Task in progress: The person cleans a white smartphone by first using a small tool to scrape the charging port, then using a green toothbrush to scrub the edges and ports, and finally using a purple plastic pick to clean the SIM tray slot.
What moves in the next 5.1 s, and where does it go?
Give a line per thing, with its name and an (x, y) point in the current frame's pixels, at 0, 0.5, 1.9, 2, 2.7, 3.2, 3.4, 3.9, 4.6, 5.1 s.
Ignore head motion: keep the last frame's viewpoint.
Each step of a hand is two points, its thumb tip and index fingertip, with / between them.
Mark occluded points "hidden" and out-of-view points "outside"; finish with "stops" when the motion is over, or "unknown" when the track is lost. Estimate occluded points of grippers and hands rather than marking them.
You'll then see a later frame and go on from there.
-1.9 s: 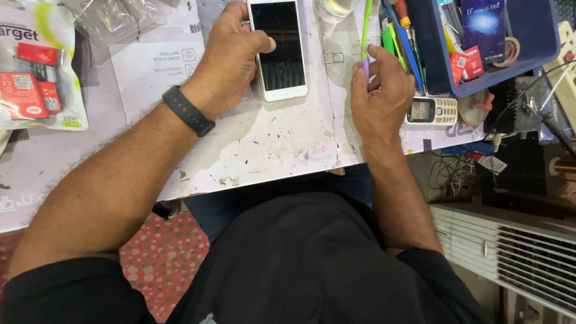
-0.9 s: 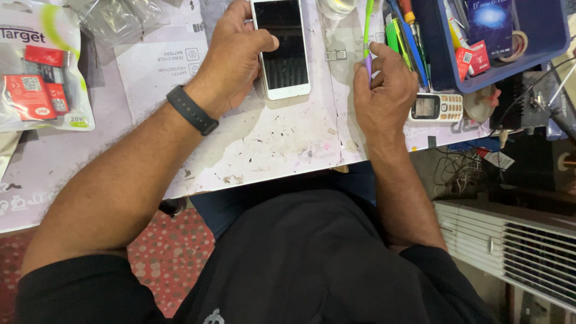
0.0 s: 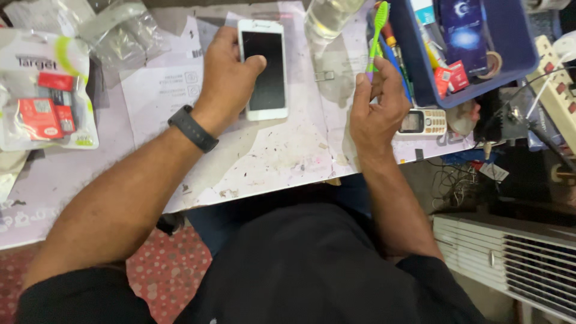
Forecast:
white smartphone: (264, 70) (283, 72) (350, 108) (350, 108) (350, 108) (350, 108) (350, 108) (315, 139) (290, 108) (274, 90)
green and purple toothbrush: (372, 61) (387, 52) outside outside outside outside (407, 23) (388, 91) (383, 99) (305, 101)
left hand: (262, 61)/(256, 38) (267, 54)/(247, 44) outside outside outside outside outside (283, 98)/(303, 99) (259, 92)/(267, 77) (260, 88)/(281, 46)
right hand: (359, 77)/(374, 60) (379, 69)/(401, 40) (409, 21)/outside (409, 16)/outside (404, 17)/outside (400, 16)/outside (407, 35)/outside (393, 100)/(397, 69) (378, 115)/(390, 84) (315, 116)/(315, 97)

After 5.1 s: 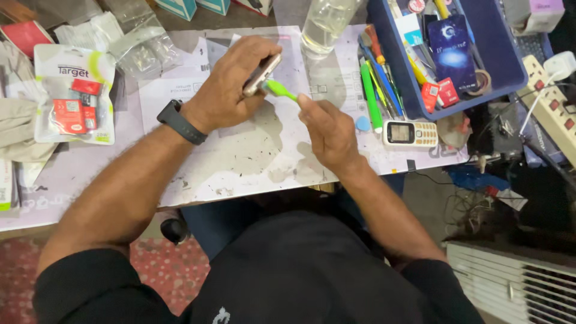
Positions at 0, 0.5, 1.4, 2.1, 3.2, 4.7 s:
white smartphone: (261, 75) (232, 73) (232, 72) (233, 71) (229, 73) (216, 58)
green and purple toothbrush: (295, 98) (289, 85) (283, 88) (286, 84) (288, 79) (244, 116)
left hand: (257, 88)/(274, 50) (255, 80)/(261, 54) (256, 76)/(258, 50) (256, 76)/(259, 47) (254, 76)/(258, 48) (247, 64)/(242, 38)
right hand: (305, 114)/(303, 93) (304, 104)/(294, 85) (299, 102)/(289, 82) (299, 102)/(288, 84) (302, 97)/(293, 78) (274, 130)/(253, 115)

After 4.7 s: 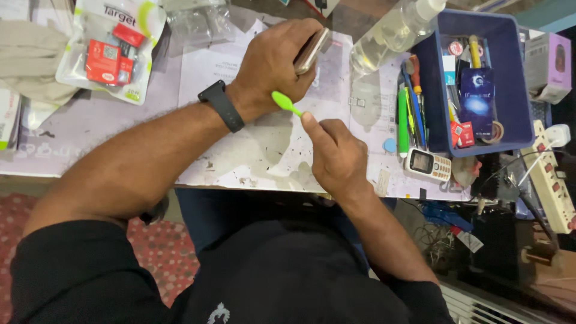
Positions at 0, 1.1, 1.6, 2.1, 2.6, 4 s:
white smartphone: (311, 51) (317, 55) (317, 57) (318, 58) (310, 39) (310, 35)
green and purple toothbrush: (298, 112) (348, 90) (337, 92) (342, 87) (327, 52) (321, 55)
left hand: (311, 62)/(319, 35) (321, 68)/(336, 29) (321, 67)/(335, 32) (323, 69)/(337, 35) (314, 48)/(324, 14) (317, 37)/(322, 5)
right hand: (321, 133)/(312, 114) (354, 113)/(358, 90) (349, 113)/(350, 91) (347, 110)/(349, 91) (342, 77)/(338, 55) (331, 61)/(331, 44)

